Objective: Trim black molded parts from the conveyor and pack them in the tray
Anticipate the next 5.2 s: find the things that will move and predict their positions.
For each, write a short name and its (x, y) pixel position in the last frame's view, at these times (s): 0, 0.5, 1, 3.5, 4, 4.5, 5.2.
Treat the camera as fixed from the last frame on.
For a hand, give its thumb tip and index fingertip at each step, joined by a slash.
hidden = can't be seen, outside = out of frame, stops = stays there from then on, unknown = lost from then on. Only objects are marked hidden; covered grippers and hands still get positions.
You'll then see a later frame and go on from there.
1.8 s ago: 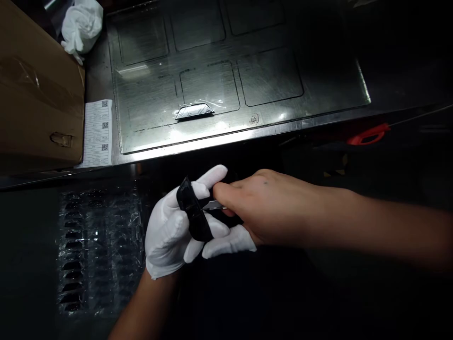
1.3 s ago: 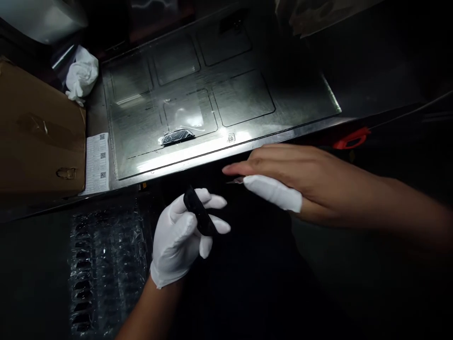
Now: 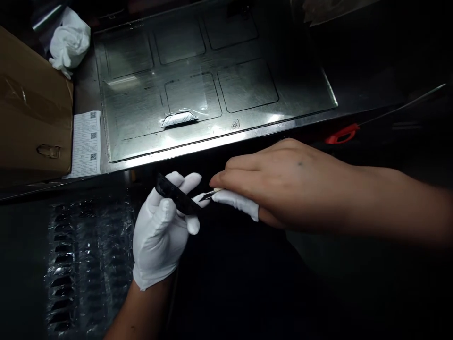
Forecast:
black molded plastic part: (178, 195) (175, 197) (181, 199) hidden hidden (237, 190) (200, 185)
beige-handled trimming knife: (211, 194) (207, 196) (212, 196) hidden hidden (302, 82) (302, 82)
red air blow gun: (343, 134) (343, 134) (343, 134) hidden hidden (379, 136) (346, 133)
right hand: (242, 191)/(223, 191) (233, 192)/(225, 195) (238, 193)/(227, 196) unknown

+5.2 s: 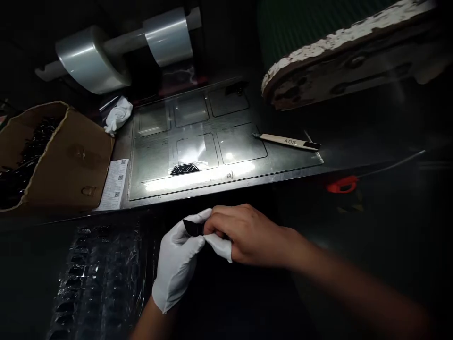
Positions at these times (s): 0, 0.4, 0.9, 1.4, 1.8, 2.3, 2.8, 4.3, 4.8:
black molded plastic part: (195, 228) (223, 199) (213, 191) (198, 149) (187, 157) (191, 161) stops
black molded part in clear film: (185, 169) (185, 169) (185, 169) (185, 169) (185, 169) (185, 169) (189, 172) (188, 177) (176, 196)
beige-handled trimming knife: (287, 142) (287, 142) (287, 142) (287, 142) (273, 140) (256, 138) (275, 142) (255, 141) (260, 141)
left hand: (208, 233)/(205, 215) (187, 212)/(191, 201) unknown
right hand: (220, 238)/(208, 235) (224, 208)/(220, 208) (218, 188)/(209, 194) (192, 164)/(193, 163) (201, 148)/(199, 155) (243, 150)/(233, 145) (296, 147)/(277, 132) (282, 148)/(254, 137) unknown

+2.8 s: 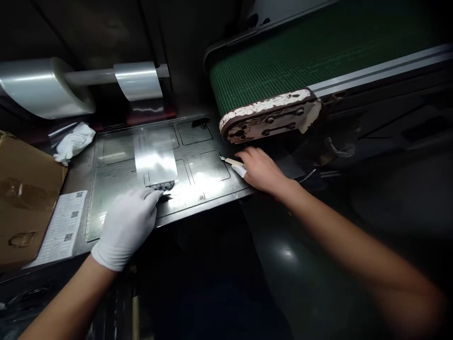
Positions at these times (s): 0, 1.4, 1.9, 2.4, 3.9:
black molded part in clear film: (163, 197) (163, 202) (151, 224) (155, 264) outside
beige-handled trimming knife: (235, 164) (220, 165) (224, 165) (224, 165) hidden
left hand: (155, 200)/(163, 195) (149, 206)/(158, 203) (147, 233)/(158, 229) (150, 280)/(137, 257) (10, 332)/outside
right hand: (249, 168)/(235, 157) (240, 170)/(218, 162) unknown

